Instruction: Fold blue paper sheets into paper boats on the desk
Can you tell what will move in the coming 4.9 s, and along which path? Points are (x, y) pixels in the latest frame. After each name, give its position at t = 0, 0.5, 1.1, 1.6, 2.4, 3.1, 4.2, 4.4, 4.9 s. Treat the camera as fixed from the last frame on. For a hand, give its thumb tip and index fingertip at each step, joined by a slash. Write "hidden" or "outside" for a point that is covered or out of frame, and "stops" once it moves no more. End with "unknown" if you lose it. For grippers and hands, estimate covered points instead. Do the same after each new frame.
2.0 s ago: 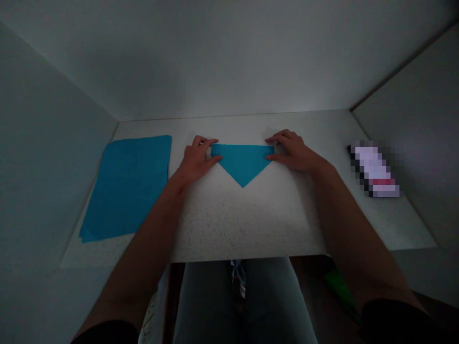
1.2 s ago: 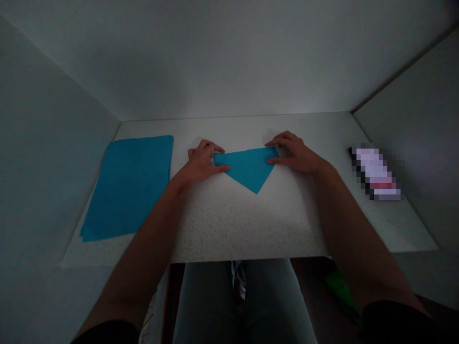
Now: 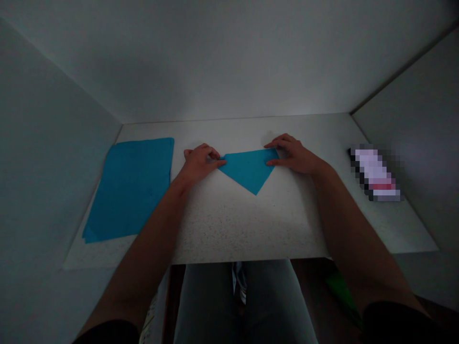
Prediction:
blue folded paper boat: (251, 168) (250, 167) (252, 175) (251, 175) (250, 172) (250, 172) (253, 146) (253, 142) (243, 149)
left hand: (223, 161)/(216, 159) (225, 170)/(225, 153) (231, 174)/(231, 169) (229, 174)/(225, 164) (230, 167)/(223, 165) (230, 167)/(223, 165) (225, 151)/(222, 144) (226, 152)/(221, 152) (221, 158)/(219, 156)
right hand: (267, 164)/(263, 148) (267, 163)/(266, 149) (269, 170)/(267, 163) (266, 169)/(268, 163) (338, 142)/(329, 137) (367, 165)/(365, 158) (266, 154)/(265, 154) (268, 148)/(269, 146) (264, 155)/(267, 151)

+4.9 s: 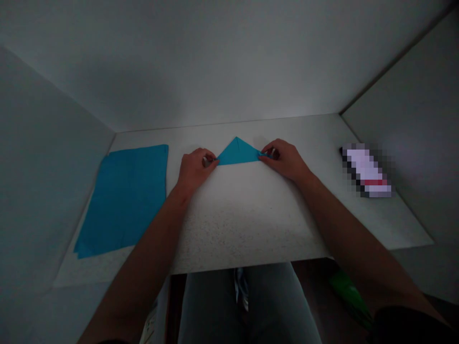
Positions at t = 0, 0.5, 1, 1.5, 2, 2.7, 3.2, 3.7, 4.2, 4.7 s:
blue folded paper boat: (238, 153) (239, 155) (240, 151) (252, 148) (236, 168) (242, 170) (242, 170) (242, 164) (240, 157) (242, 160)
left hand: (217, 162)/(215, 161) (224, 166)/(224, 165) (218, 163)/(226, 159) (228, 163)/(233, 158) (221, 165)/(224, 159) (228, 168)/(227, 166) (230, 173)/(231, 165) (232, 173)/(231, 155) (232, 166)/(229, 149) (235, 174)/(232, 168)
right hand: (259, 157)/(262, 154) (261, 166)/(262, 162) (257, 159)/(258, 145) (251, 152)/(255, 129) (251, 168)/(239, 155) (252, 167)/(255, 164) (254, 164)/(257, 160) (255, 159)/(261, 156) (251, 161)/(250, 146) (244, 163)/(246, 140)

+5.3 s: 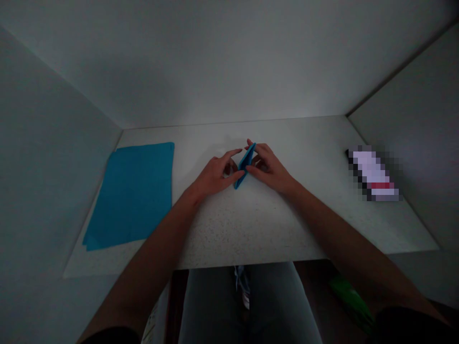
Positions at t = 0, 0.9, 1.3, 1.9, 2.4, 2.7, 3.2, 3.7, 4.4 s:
blue folded paper boat: (245, 164) (240, 162) (243, 161) (242, 146) (243, 153) (244, 152) (239, 144) (242, 150) (315, 93)
left hand: (243, 173)/(244, 149) (234, 160)/(235, 153) (232, 151)/(230, 155) (230, 152)/(223, 143) (228, 146)/(227, 152) (221, 141)/(217, 149) (207, 133)/(208, 144) (210, 134)/(209, 148) (201, 134)/(209, 142)
right hand: (245, 168)/(243, 140) (249, 163)/(248, 158) (253, 155)/(256, 158) (266, 143)/(272, 147) (259, 148)/(258, 167) (270, 139)/(256, 155) (302, 126)/(277, 132) (264, 156)/(266, 139) (322, 134)/(315, 127)

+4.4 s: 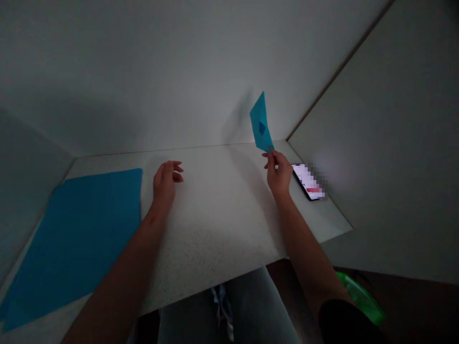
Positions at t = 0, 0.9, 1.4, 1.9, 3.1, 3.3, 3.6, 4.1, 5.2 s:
blue folded paper boat: (261, 125) (291, 152) stops
blue paper sheet: (85, 234) (85, 234) (89, 254) (105, 208) (220, 239) (218, 236) (222, 241) (222, 237) (215, 218)
left hand: (171, 159)/(179, 165) (165, 180)/(165, 178) (95, 330)/(110, 300) (91, 227)/(103, 212) (201, 318)/(199, 242) (188, 303)/(199, 243) (188, 290)/(198, 242) (183, 263)/(195, 237) (208, 226)/(210, 205)
right hand: (269, 155)/(264, 149) (259, 168)/(257, 166) (258, 167)/(257, 166) (258, 165)/(257, 164) (255, 284)/(243, 230) (257, 274)/(243, 228) (257, 261)/(242, 230) (250, 250)/(239, 223) (220, 225)/(211, 207)

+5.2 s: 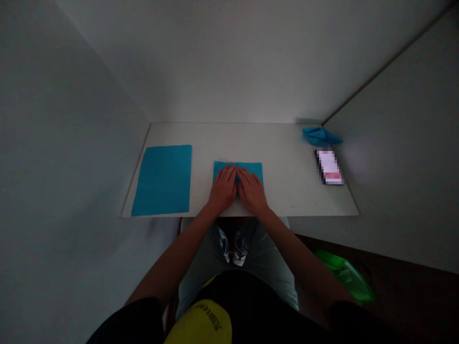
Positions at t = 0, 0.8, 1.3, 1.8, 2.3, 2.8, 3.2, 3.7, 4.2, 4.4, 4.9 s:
blue paper sheet: (238, 179) (239, 178) (241, 180) (245, 191) (240, 183) (240, 181) (239, 187) (245, 187) (246, 184) stops
left hand: (232, 183)/(236, 170) (230, 178)/(222, 161) (235, 180)/(235, 168) (238, 192)/(240, 177) (239, 191)/(234, 173) (239, 195)/(233, 175) (232, 214)/(234, 196) (241, 188)/(232, 175) (242, 188)/(240, 181) (238, 191)/(244, 185) (234, 187)/(236, 180)
right hand: (241, 184)/(236, 171) (253, 177)/(255, 160) (246, 199)/(252, 176) (252, 211)/(253, 196) (248, 184)/(250, 173) (241, 188)/(242, 173) (244, 186)/(242, 172) (250, 190)/(249, 175) (247, 199)/(251, 183) (246, 204)/(248, 190) (237, 201)/(236, 186)

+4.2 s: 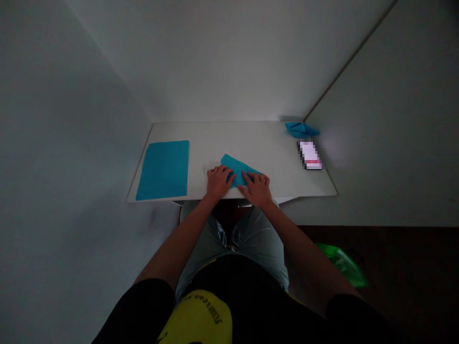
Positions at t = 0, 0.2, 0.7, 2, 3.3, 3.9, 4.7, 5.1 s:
blue paper sheet: (237, 173) (238, 173) (238, 172) (238, 188) (238, 171) (239, 192) (235, 171) (236, 179)
left hand: (234, 176)/(232, 171) (231, 180)/(236, 174) (227, 176)/(229, 170) (225, 187)/(226, 186) (229, 180)/(227, 164) (222, 184)/(224, 183) (222, 178)/(223, 166) (227, 199)/(229, 187)
right hand: (238, 186)/(242, 173) (238, 189)/(240, 178) (229, 187)/(229, 176) (251, 188)/(249, 185) (247, 176)/(250, 162) (251, 186)/(246, 182) (247, 172)/(243, 162) (246, 173)/(242, 163)

